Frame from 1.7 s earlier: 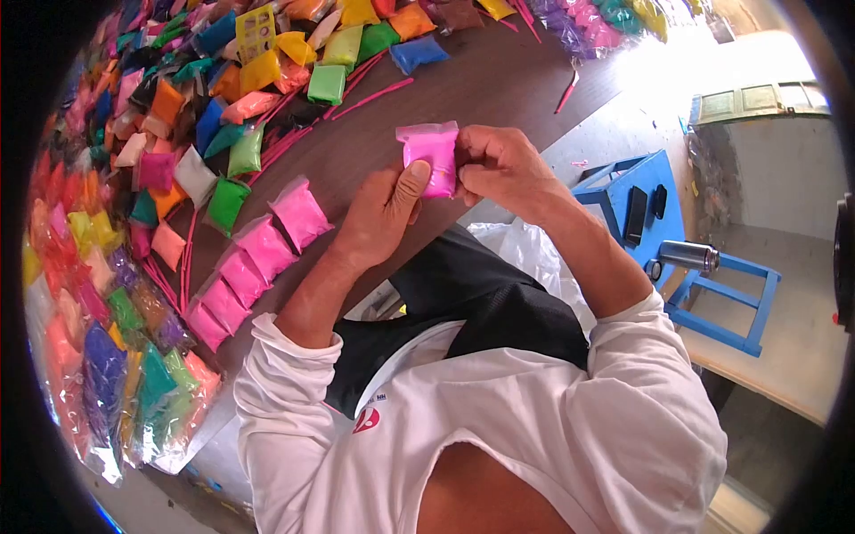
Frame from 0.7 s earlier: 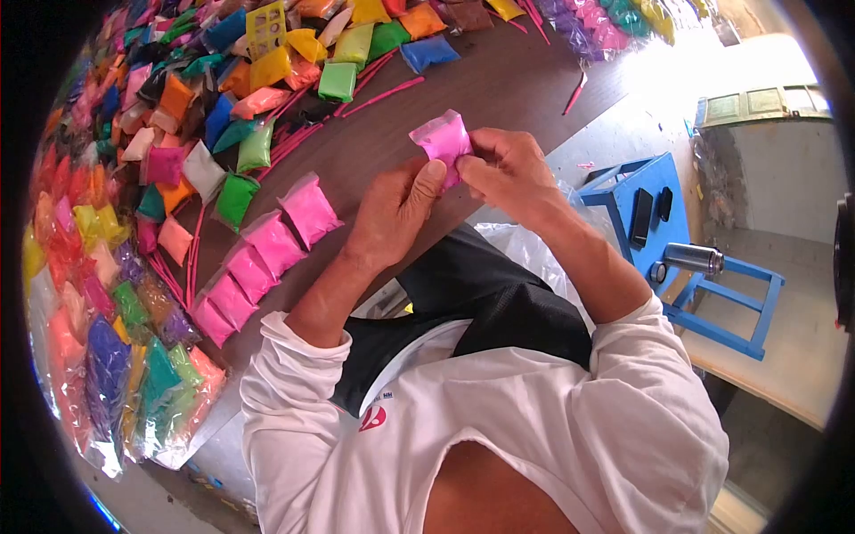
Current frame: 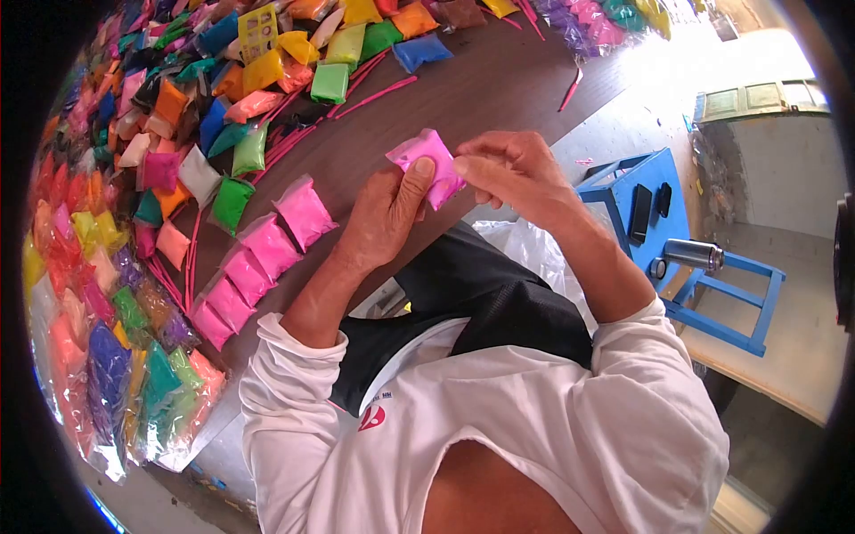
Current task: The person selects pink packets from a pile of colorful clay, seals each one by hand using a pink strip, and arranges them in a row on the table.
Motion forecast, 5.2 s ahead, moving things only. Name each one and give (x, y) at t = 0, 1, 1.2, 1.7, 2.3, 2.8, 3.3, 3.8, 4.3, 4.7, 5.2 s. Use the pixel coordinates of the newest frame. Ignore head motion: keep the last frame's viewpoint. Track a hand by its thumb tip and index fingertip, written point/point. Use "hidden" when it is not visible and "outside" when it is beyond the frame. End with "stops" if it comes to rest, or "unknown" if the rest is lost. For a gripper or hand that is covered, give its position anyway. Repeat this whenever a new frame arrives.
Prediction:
thin pink plastic sculpting tool: (570, 88) (570, 88) (570, 88) (568, 126) (570, 140) (603, 121) (633, 106) (607, 110) (576, 132) (596, 122) (569, 160)
right hand: (471, 165)/(456, 164) (547, 107)/(538, 89) (600, 105)/(595, 82) (573, 137)/(569, 110) (576, 150)/(576, 142) (606, 121)/(596, 118) (654, 119)/(643, 111) (621, 127)/(614, 119) (594, 140)/(585, 133) (619, 127)/(607, 122) (584, 158)/(575, 161)

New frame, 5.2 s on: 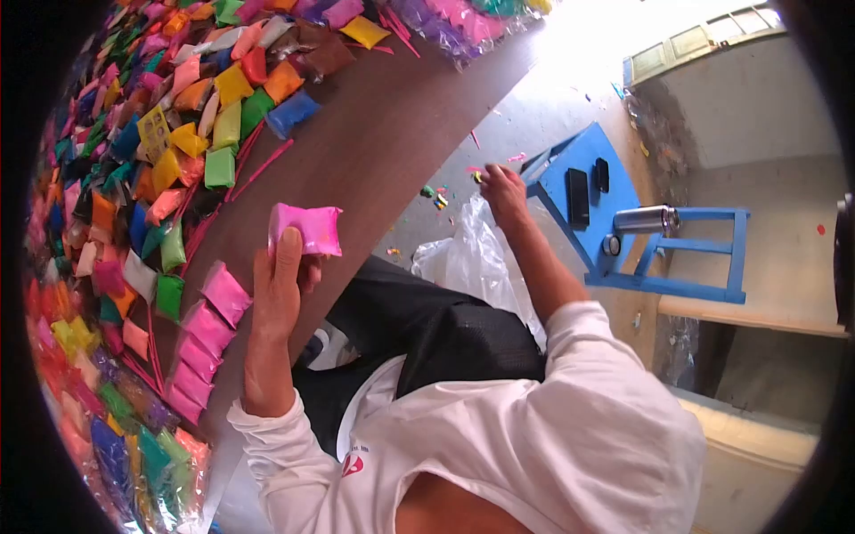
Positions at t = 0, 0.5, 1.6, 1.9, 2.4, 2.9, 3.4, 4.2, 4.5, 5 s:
pink clay packet: (307, 230) (305, 230) (301, 231) (311, 234) (324, 233) (334, 236) (340, 236) stops
thin pink plastic sculpting tool: (477, 170) (476, 137) (471, 140) (410, 215) (395, 256) (398, 233) (398, 258) (406, 255) (402, 253) (412, 240)
left hand: (288, 224)/(318, 259) (287, 227)/(313, 262) (286, 233)/(314, 261) (308, 239)/(320, 259) (330, 236)/(325, 252) (339, 241)/(331, 247) (346, 235)/(338, 250) (351, 234)/(342, 245) stops
right hand: (493, 162)/(485, 167) (493, 145)/(480, 139) (481, 127)/(461, 136) (415, 201)/(388, 207) (366, 246)/(366, 242) (381, 232)/(389, 230) (376, 255)/(389, 252) (385, 243)/(401, 241) (380, 246)/(396, 242) (393, 234)/(408, 231)

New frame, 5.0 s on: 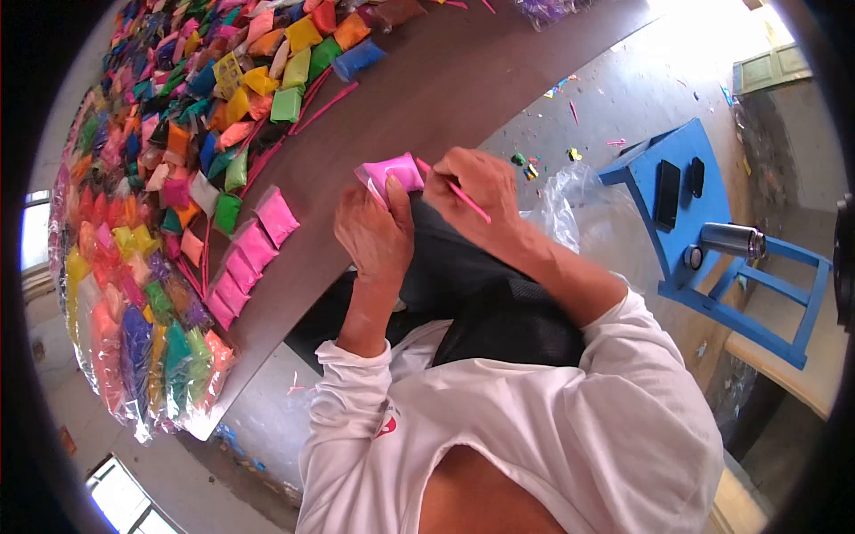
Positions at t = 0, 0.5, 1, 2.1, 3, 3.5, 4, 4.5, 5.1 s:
pink clay packet: (391, 176) (389, 176) (392, 176) (396, 182) (396, 192) (386, 198) (402, 195) (402, 190) (403, 186)
thin pink plastic sculpting tool: (454, 190) (450, 201) (451, 181) (478, 157) (453, 166) (489, 161) (475, 162) (444, 203) (445, 190)
left hand: (394, 175)/(387, 183) (395, 175)/(387, 187) (394, 178)/(387, 186) (398, 187)/(387, 199) (361, 202)/(377, 216) (370, 200)/(379, 218) (402, 197)/(383, 217) (402, 199)/(385, 217) (401, 194)/(390, 210)
right hand: (436, 180)/(450, 179) (435, 183)/(446, 187) (439, 174)/(448, 177) (445, 144)/(435, 151) (414, 186)/(404, 166) (453, 145)/(432, 128) (447, 162)/(437, 155) (419, 199)/(423, 191) (424, 180)/(429, 177)

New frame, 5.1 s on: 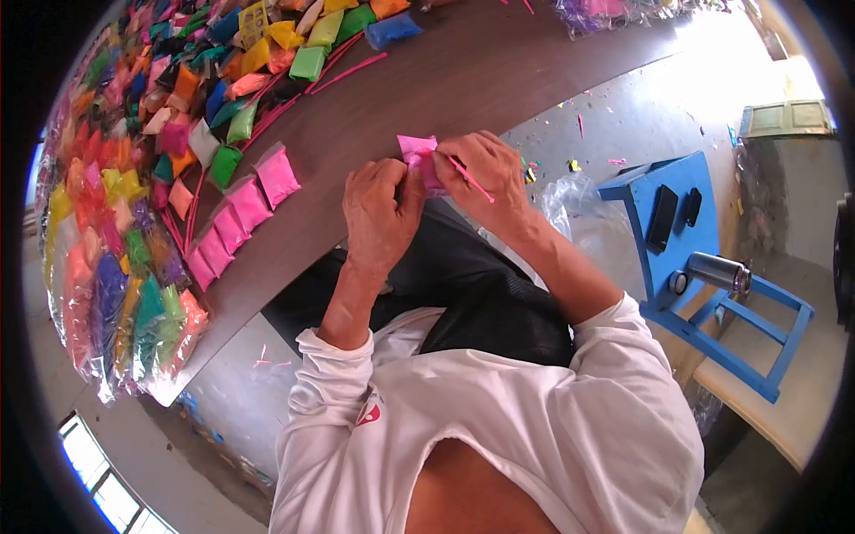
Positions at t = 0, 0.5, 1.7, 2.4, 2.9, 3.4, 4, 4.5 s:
pink clay packet: (421, 163) (420, 168) (407, 200) (391, 200) (387, 198) (383, 199) (374, 201) (376, 199)
thin pink plastic sculpting tool: (464, 174) (466, 156) (476, 201) (431, 207) (423, 207) (417, 185) (409, 182) (392, 151)
left hand: (417, 171)/(403, 185) (409, 173)/(395, 190) (414, 208)/(419, 202) (401, 204)/(414, 230) (399, 201)/(408, 225) (391, 201)/(405, 220) (381, 199)/(396, 222) (384, 206)/(397, 229)
right hand: (443, 160)/(449, 158) (438, 156)/(446, 150) (440, 194)/(432, 193) (415, 197)/(409, 186) (405, 185)/(401, 181) (393, 176)/(386, 170) (389, 177)/(382, 171) (381, 160)/(379, 153)

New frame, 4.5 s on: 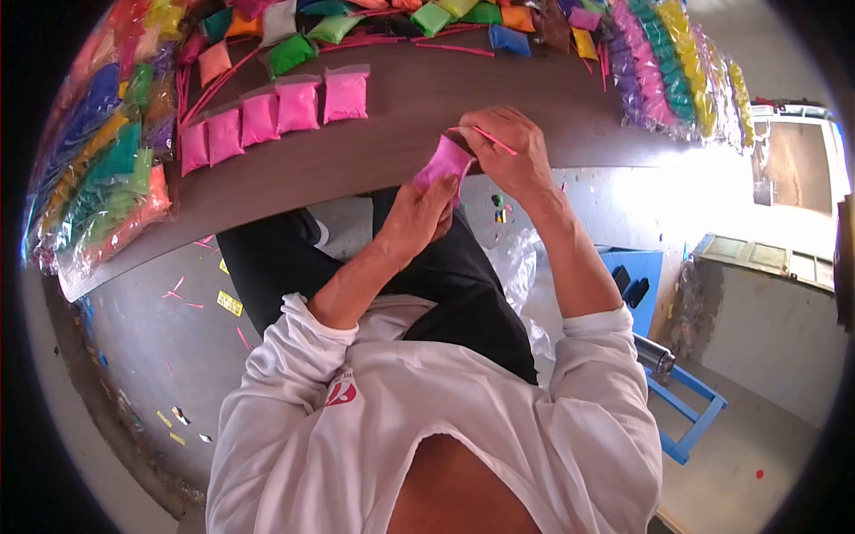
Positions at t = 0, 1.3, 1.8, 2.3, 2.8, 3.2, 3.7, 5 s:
pink clay packet: (445, 167) (431, 168) (434, 167) (435, 168) (430, 170) (435, 171) (428, 173) (465, 193)
thin pink plastic sculpting tool: (484, 135) (470, 174) (477, 154) (489, 162) (473, 192) (531, 135) (579, 101) (584, 106)
left hand: (452, 177)/(447, 204) (443, 173)/(439, 202) (444, 169)/(443, 197) (442, 171)/(441, 202) (443, 177)/(441, 206) (440, 180)/(424, 211) (435, 179)/(409, 215) (447, 191)/(453, 214)
right hand: (469, 137)/(471, 131) (457, 161)/(461, 157) (459, 149)/(460, 145) (468, 152)/(470, 146) (453, 172)/(456, 167) (515, 123)/(517, 119) (570, 96)/(584, 82) (462, 213)/(451, 209)

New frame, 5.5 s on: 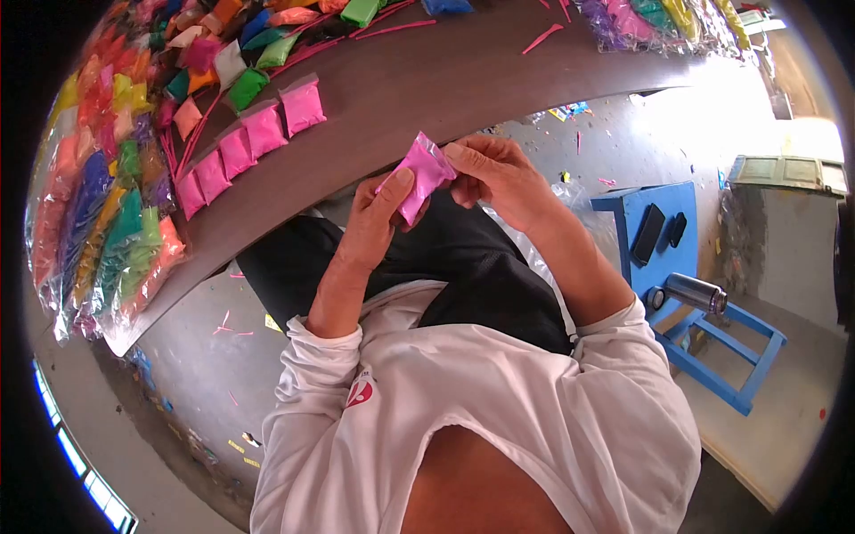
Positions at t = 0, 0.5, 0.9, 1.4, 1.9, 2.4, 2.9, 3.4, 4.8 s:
pink clay packet: (421, 175) (406, 188) (404, 193) (403, 195) (404, 196) (402, 196) (409, 201) (411, 203) (416, 203)
left hand: (402, 172)/(425, 186) (405, 182)/(421, 191) (399, 183)/(419, 193) (397, 180)/(420, 201) (397, 182)/(422, 202) (397, 182)/(420, 200) (411, 187)/(427, 202) (412, 191)/(427, 204) (418, 193)/(429, 210)
right hand: (456, 149)/(441, 166) (436, 177)/(430, 185) (437, 168)/(428, 185) (436, 174)/(427, 191) (438, 171)/(429, 194) (435, 176)/(427, 192) (434, 184)/(434, 194) (436, 184)/(435, 194) (440, 180)/(436, 190)

